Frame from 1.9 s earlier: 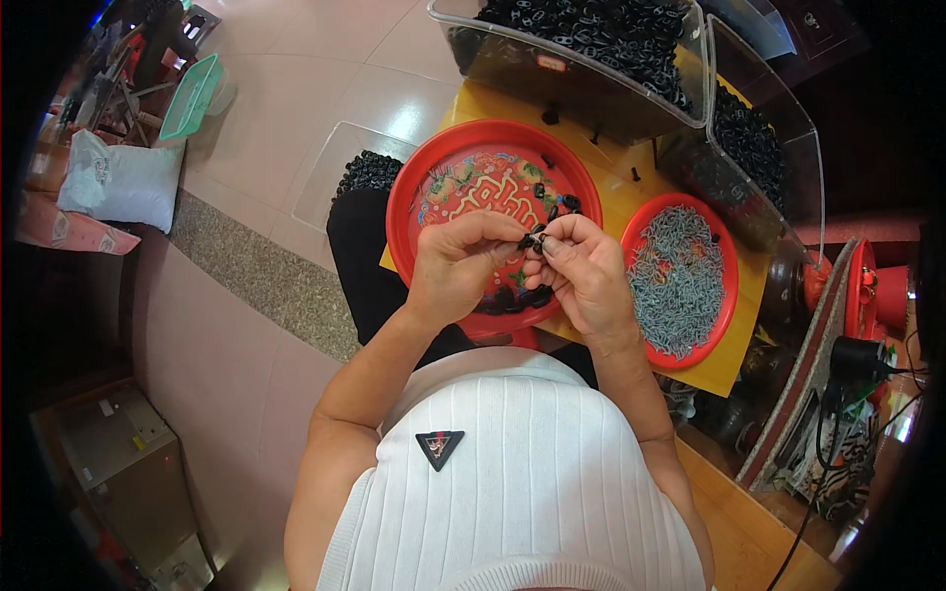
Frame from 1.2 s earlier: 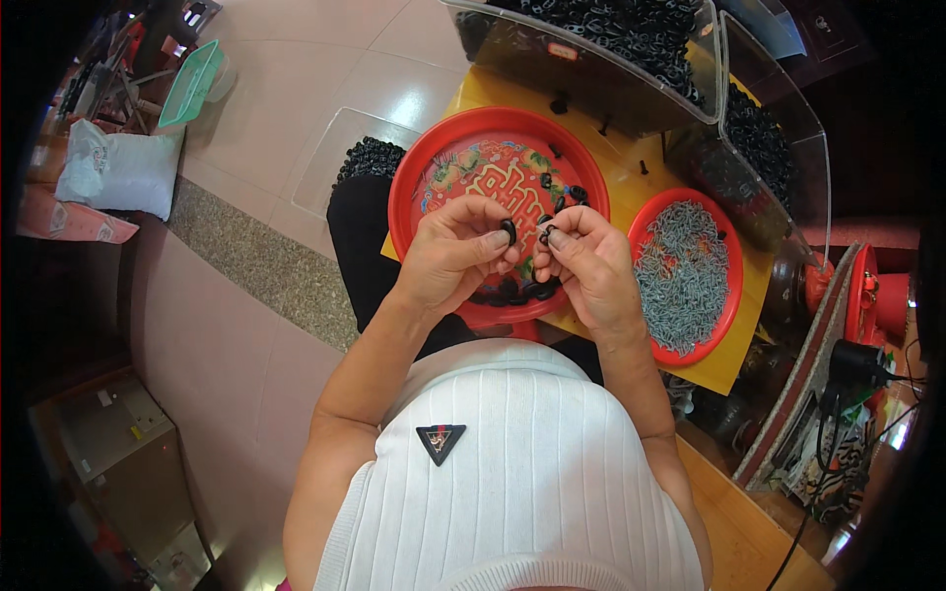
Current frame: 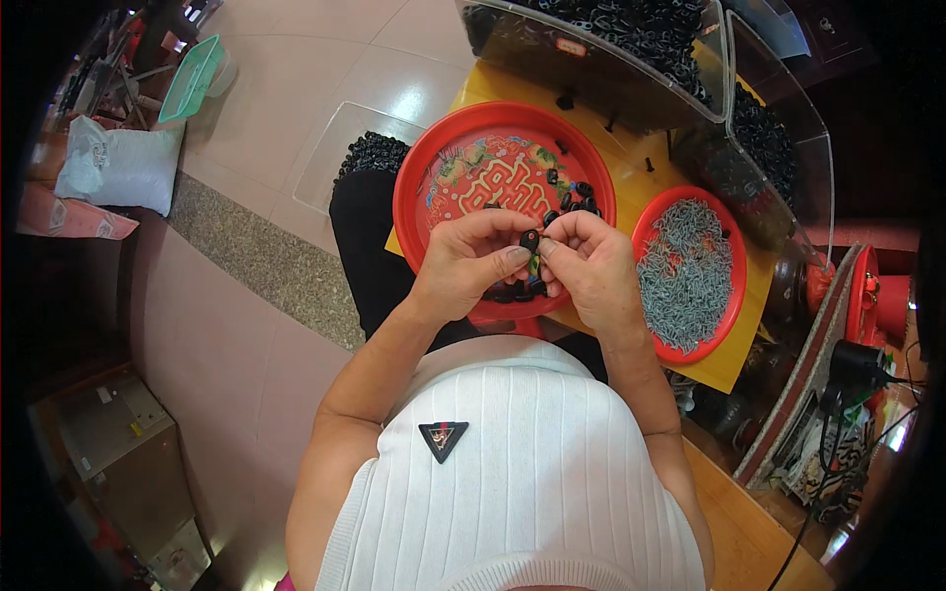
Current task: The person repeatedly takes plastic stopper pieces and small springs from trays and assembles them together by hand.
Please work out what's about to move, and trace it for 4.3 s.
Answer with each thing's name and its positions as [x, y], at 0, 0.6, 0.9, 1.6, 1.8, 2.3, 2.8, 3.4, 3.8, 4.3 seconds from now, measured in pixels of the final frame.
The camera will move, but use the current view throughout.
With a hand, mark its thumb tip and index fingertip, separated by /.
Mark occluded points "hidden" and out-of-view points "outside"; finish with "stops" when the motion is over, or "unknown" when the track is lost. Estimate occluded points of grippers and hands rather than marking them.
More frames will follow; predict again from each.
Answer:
left hand: [524, 255]/[532, 224] [529, 257]/[536, 226] [531, 250]/[537, 228] [492, 231]/[493, 200] [482, 225]/[482, 201] [468, 212]/[473, 195] [485, 176]/[487, 167] [495, 190]/[501, 183] [505, 217]/[510, 207] [519, 227]/[522, 220]
right hand: [544, 242]/[543, 242] [549, 246]/[544, 236] [544, 240]/[542, 232] [765, 149]/[750, 142] [642, 176]/[639, 167] [593, 205]/[576, 196] [572, 226]/[571, 216] [571, 224]/[563, 218] stops

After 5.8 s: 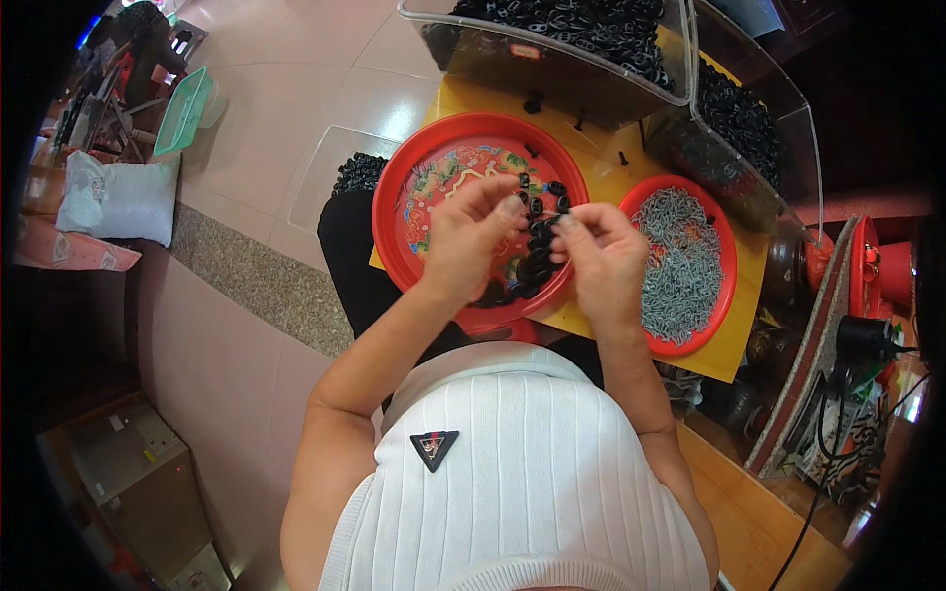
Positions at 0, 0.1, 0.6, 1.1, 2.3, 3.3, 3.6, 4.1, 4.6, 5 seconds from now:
black plastic stopper plunger: [560, 220] [598, 213] [598, 222] [550, 221] [520, 234] [515, 240] [512, 241] [512, 247] [514, 248] [511, 231]
small metal spring: [550, 216] [586, 210] [588, 220] [538, 219] [510, 232] hidden hidden hidden hidden hidden
black plastic stopper shell: hidden hidden hidden [521, 227] [491, 237] [501, 241] [501, 240] [503, 246] [506, 249] [503, 232]
left hand: [520, 202]/[522, 198] [528, 189]/[530, 182] [549, 195]/[555, 176] [521, 231]/[523, 210] [491, 249]/[496, 219] [500, 257]/[504, 225] [495, 251]/[501, 221] [498, 258]/[505, 226] [506, 259]/[516, 237] [502, 249]/[507, 212]
right hand: [562, 219]/[558, 219] [601, 217]/[597, 216] [601, 228]/[600, 228] [554, 224]/[547, 220] [525, 239]/[524, 239] [519, 241]/[517, 243] [520, 239]/[519, 236] [522, 246]/[516, 231] [521, 246]/[516, 239] [516, 234]/[512, 230]

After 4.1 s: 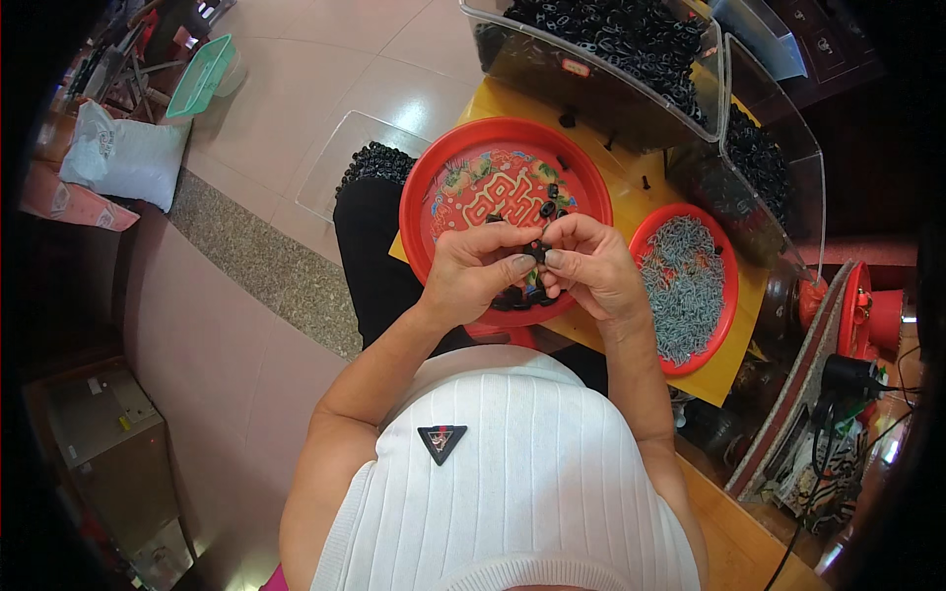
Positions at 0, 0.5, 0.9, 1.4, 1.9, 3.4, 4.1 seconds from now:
left hand: [528, 262]/[538, 232] [534, 264]/[547, 244] [532, 254]/[541, 219] [483, 236]/[484, 213] [487, 249]/[488, 229] [482, 182]/[479, 170] [464, 173]/[470, 164]
right hand: [553, 253]/[548, 238] [552, 253]/[546, 246] [547, 241]/[543, 237] [642, 203]/[644, 202] [575, 224]/[572, 193] [548, 252]/[545, 239] [558, 249]/[557, 240]

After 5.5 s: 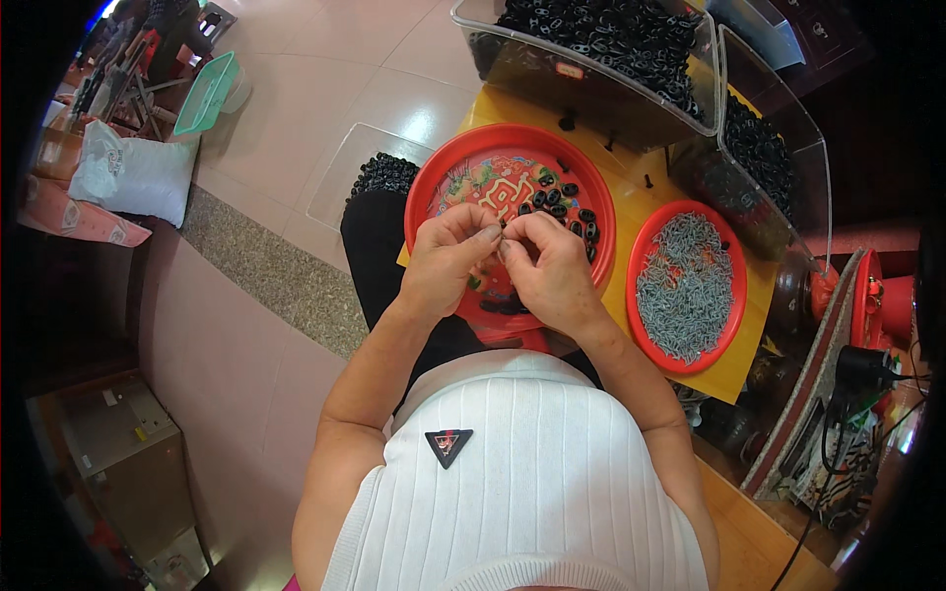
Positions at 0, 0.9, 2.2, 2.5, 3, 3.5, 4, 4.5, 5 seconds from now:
black plastic stopper plunger: [504, 236] [529, 228] [560, 210] [655, 224] [683, 280] [715, 360] [738, 465] [570, 342] [548, 267]
small metal spring: [500, 229] [518, 225] [553, 214] hidden hidden hidden hidden hidden hidden
left hand: [497, 235]/[497, 232] [504, 223]/[500, 201] [539, 210]/[537, 192] [505, 211]/[505, 196] [512, 243]/[526, 228] [511, 252]/[524, 242] [508, 282]/[509, 269] [489, 288]/[493, 271] [487, 263]/[490, 248]
right hand: [510, 241]/[513, 238] [538, 231]/[533, 225] [569, 217]/[565, 213] [665, 228]/[658, 217] [841, 456]/[833, 472] [823, 461]/[813, 472] [752, 455]/[748, 458] [591, 339]/[578, 335] [563, 267]/[553, 259]

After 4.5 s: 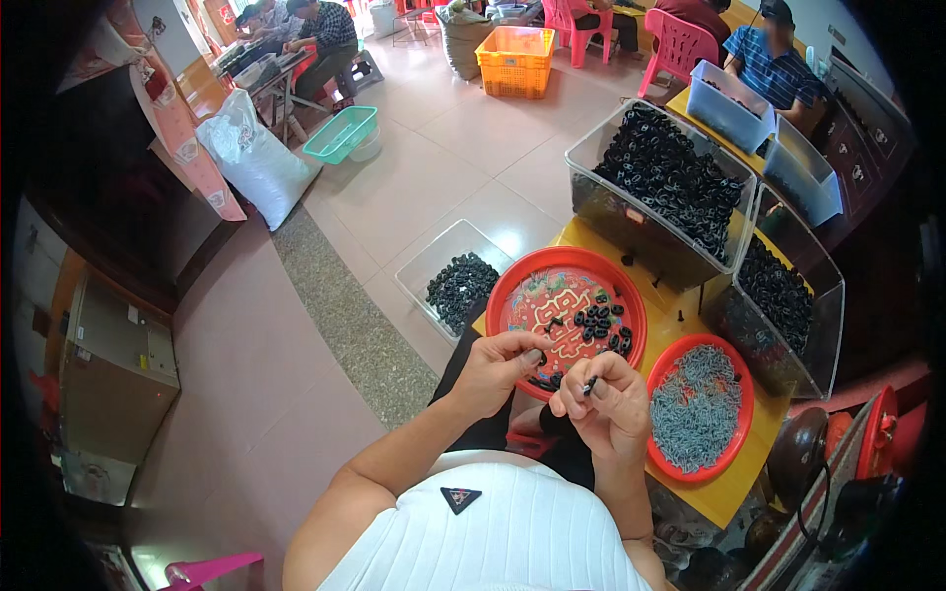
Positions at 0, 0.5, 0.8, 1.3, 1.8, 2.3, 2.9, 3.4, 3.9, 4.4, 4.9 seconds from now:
black plastic stopper plunger: [590, 386] [587, 343] [590, 341] [599, 338] [589, 346] [588, 350] stops
black plastic stopper shell: [541, 358] [550, 337] [558, 344] [564, 339] [566, 340] [570, 347] [573, 349] stops
left hand: [539, 356]/[546, 345] [544, 335]/[549, 326] [550, 347]/[558, 331] [557, 347]/[568, 330] [561, 351]/[569, 327] [566, 360]/[574, 334] [570, 362]/[579, 337] [570, 362]/[580, 341] stops
right hand: [605, 386]/[597, 382] [597, 345]/[592, 338] [601, 343]/[592, 337] [609, 339]/[601, 328] [590, 350]/[591, 344] [588, 355]/[590, 351] stops

